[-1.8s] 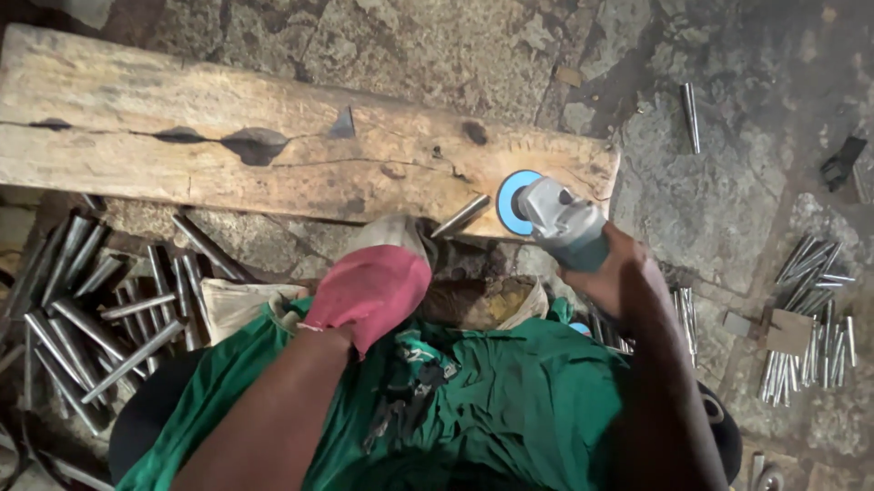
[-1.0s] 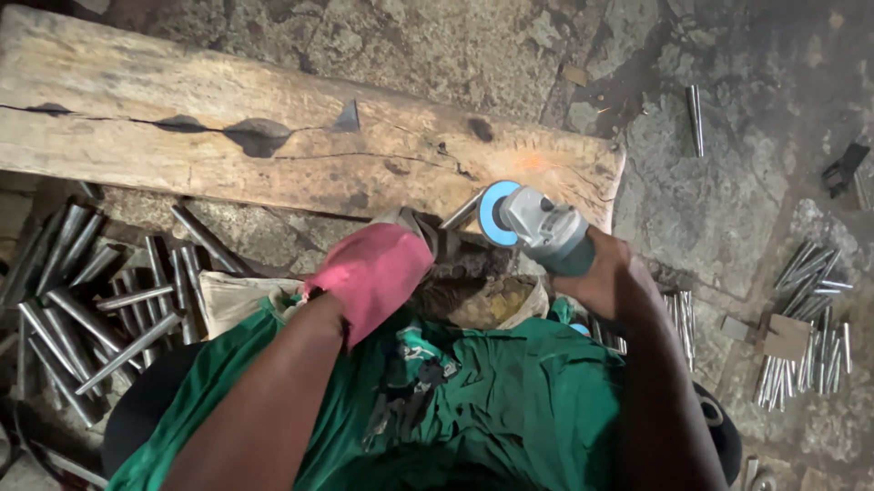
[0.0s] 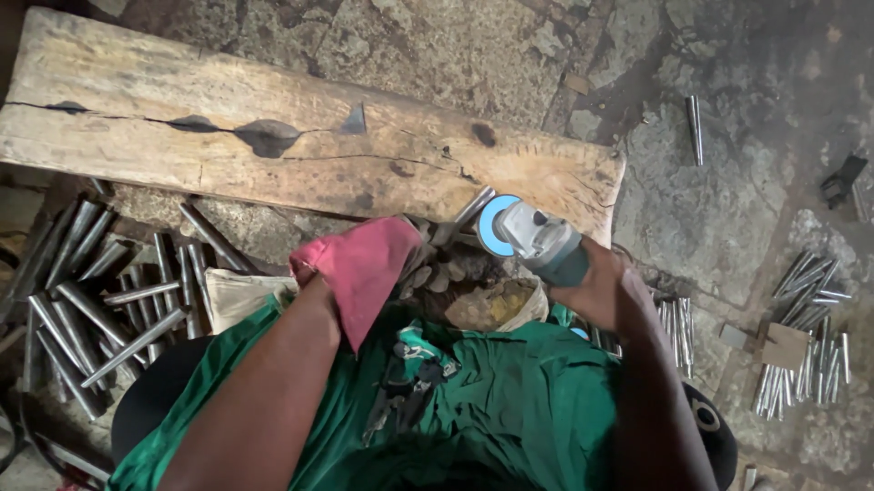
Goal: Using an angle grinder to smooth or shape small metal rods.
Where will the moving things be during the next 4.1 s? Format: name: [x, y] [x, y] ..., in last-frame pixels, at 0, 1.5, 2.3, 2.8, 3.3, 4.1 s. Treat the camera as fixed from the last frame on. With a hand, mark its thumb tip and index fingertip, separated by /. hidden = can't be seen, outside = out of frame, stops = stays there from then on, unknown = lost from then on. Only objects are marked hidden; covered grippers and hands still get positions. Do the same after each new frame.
left hand: [364, 230]/[357, 233] [370, 264]/[369, 264] [415, 246]/[416, 244] [413, 267]/[415, 241] [407, 269]/[412, 241] [409, 275]/[412, 252]
right hand: [555, 295]/[573, 244] [552, 293]/[567, 246] [551, 291]/[569, 246] [547, 296]/[561, 247] [543, 294]/[559, 247] [541, 298]/[553, 246]

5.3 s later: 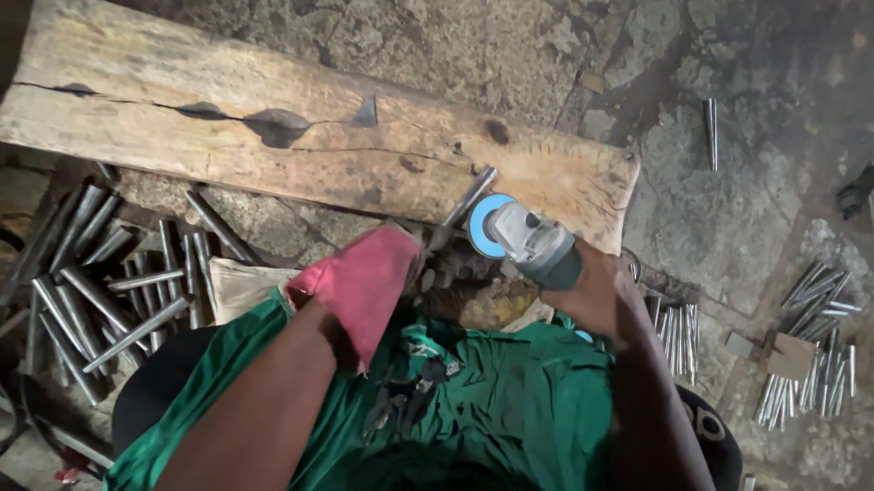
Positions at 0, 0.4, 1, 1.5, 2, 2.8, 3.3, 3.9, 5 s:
angle grinder with blue disc: [538, 247] [553, 244] [542, 239] [535, 226] [529, 225] [537, 227] [529, 206] [524, 209] [526, 217]
tapered metal rod: [466, 200] [465, 212] [462, 211] [469, 199] [466, 198] [440, 195] [437, 217] [446, 219] [457, 216]
left hand: [405, 271]/[406, 249] [402, 276]/[401, 255] [401, 283]/[402, 271] [351, 280]/[354, 271] [353, 275]/[357, 266] [398, 241]/[401, 235] [410, 249]/[407, 245] [401, 278]/[403, 267] [362, 279]/[364, 268]
right hand: [544, 295]/[559, 241] [552, 295]/[572, 243] [542, 294]/[557, 242] [534, 275]/[547, 232] [525, 270]/[541, 226] [533, 277]/[550, 235] [523, 256]/[545, 210] [518, 253]/[539, 206] [521, 264]/[549, 213]

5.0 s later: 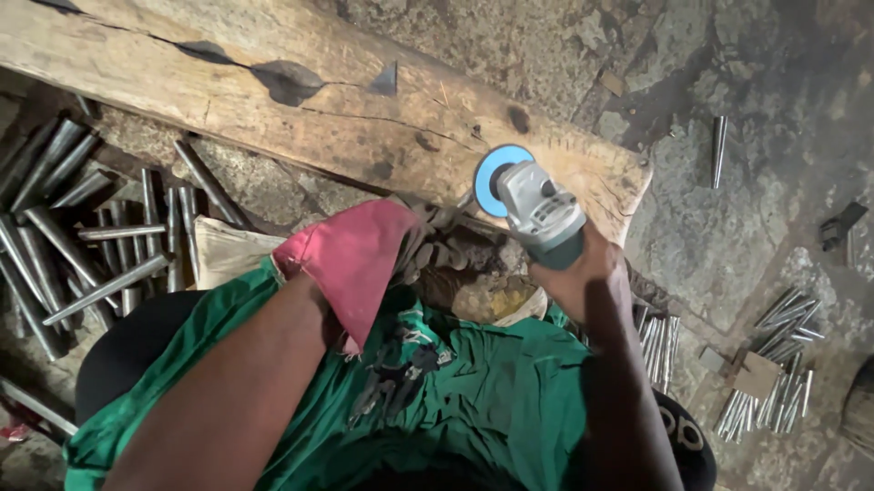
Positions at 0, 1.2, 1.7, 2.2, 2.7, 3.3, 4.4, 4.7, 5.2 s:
angle grinder with blue disc: [544, 215] [562, 230] [555, 212] [556, 197] [551, 196] [549, 207] [536, 213] [535, 232] [542, 223]
tapered metal rod: [464, 203] [476, 185] [475, 192] [480, 188] [470, 190] [468, 198] [462, 202] [471, 177] [465, 186]
left hand: [357, 256]/[360, 244] [417, 227]/[419, 213] [409, 241]/[410, 237] [374, 244]/[371, 242] [401, 251]/[391, 249] [405, 254]/[392, 251] [390, 232]/[396, 229] [385, 233]/[389, 228] [363, 256]/[367, 247]
right hand: [533, 263]/[567, 215] [549, 273]/[576, 234] [539, 259]/[570, 219] [535, 242]/[565, 198] [529, 239]/[564, 202] [533, 247]/[570, 202] [529, 260]/[566, 209] [531, 276]/[561, 226] [537, 276]/[567, 223]

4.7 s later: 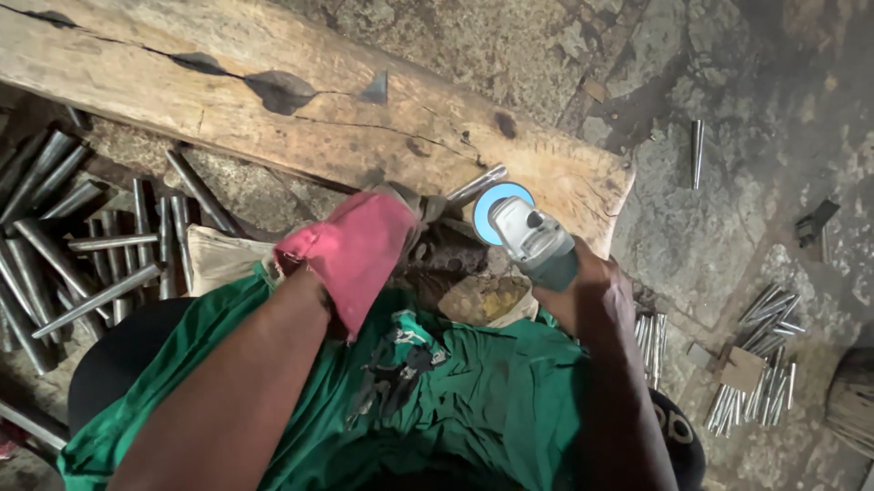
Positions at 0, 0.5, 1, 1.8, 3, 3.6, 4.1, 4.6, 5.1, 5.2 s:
angle grinder with blue disc: [537, 243] [544, 234] [546, 224] [539, 212] [555, 208] [551, 209] [549, 213] [546, 240] [556, 243] [555, 241]
tapered metal rod: [471, 187] [466, 196] [463, 204] [472, 213] [473, 198] [481, 201] [473, 199] [479, 182] [470, 204] [467, 205]
left hand: [386, 243]/[390, 237] [364, 265]/[368, 256] [388, 241]/[391, 229] [433, 225]/[429, 219] [373, 199]/[396, 187] [436, 251]/[448, 209] [403, 227]/[412, 196] [373, 222]/[379, 200] [363, 232]/[368, 213] [362, 234]/[367, 215]
right hand: [533, 287]/[563, 237] [540, 287]/[569, 234] [536, 271]/[561, 220] [529, 259]/[559, 214] [536, 258]/[568, 215] [538, 260]/[572, 219] [539, 262]/[568, 216] [543, 285]/[569, 239] [548, 291]/[574, 242] [549, 290]/[574, 241]

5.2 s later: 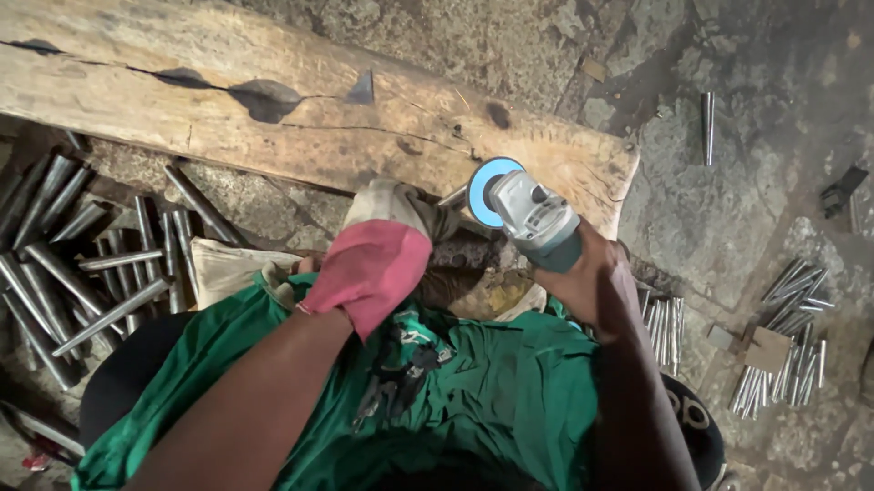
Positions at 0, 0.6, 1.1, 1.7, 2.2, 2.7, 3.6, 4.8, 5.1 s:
angle grinder with blue disc: [539, 222] [536, 240] [531, 229] [546, 232] [537, 213] [541, 220] [560, 190] [573, 187] [573, 176]
tapered metal rod: [455, 196] [465, 193] [446, 199] [466, 186] [461, 214] [457, 192] [403, 154] [427, 152] [427, 136]
left hand: [355, 237]/[357, 217] [375, 223]/[376, 201] [384, 232]/[383, 200] [387, 236]/[379, 214] [418, 259]/[430, 221] [407, 242]/[405, 228] [441, 187]/[435, 188] [398, 173]/[403, 159] [371, 183]/[376, 171]
right hand: [537, 272]/[559, 220] [541, 286]/[557, 230] [532, 278]/[553, 220] [546, 284]/[570, 228] [533, 263]/[556, 213] [534, 267]/[561, 213] [544, 239]/[580, 200] [558, 236]/[597, 191] [553, 230]/[595, 189]

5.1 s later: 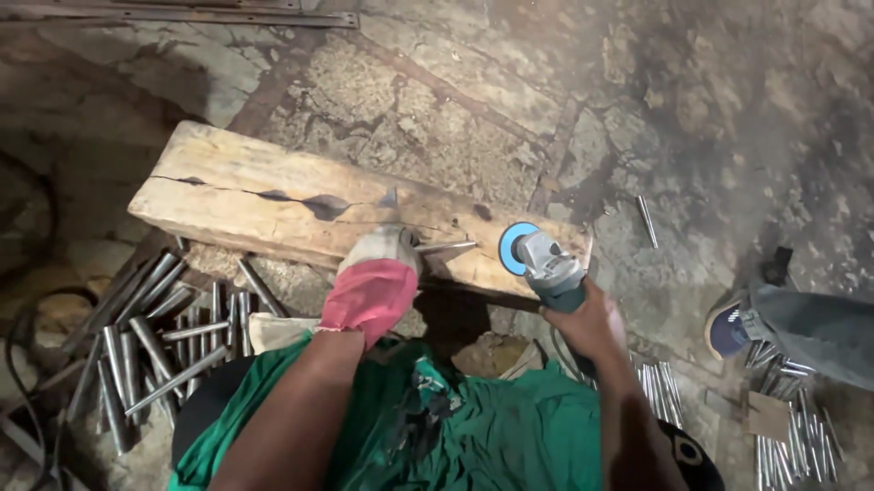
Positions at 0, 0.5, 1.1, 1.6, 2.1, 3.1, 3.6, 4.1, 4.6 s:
angle grinder with blue disc: [552, 269] [546, 279] [522, 295] [524, 303] [519, 307] [513, 314] [523, 303] [506, 284] [510, 282]
tapered metal rod: [440, 247] [456, 267] [455, 259] [451, 270] [446, 277] [454, 268] [447, 275] [444, 265] [449, 271]
left hand: [398, 282]/[401, 274] [419, 268]/[423, 266] [391, 262]/[396, 240] [426, 296]/[421, 289] [413, 312]/[415, 296] [395, 295]/[400, 294] [393, 299]/[394, 286] [420, 281]/[418, 264] [425, 284]/[420, 271]
right hand: [542, 310]/[570, 278] [543, 322]/[569, 282] [528, 334]/[539, 295] [527, 341]/[536, 303] [525, 346]/[533, 300] [525, 354]/[538, 305] [525, 337]/[537, 296] [507, 322]/[521, 285] [510, 318]/[526, 281]

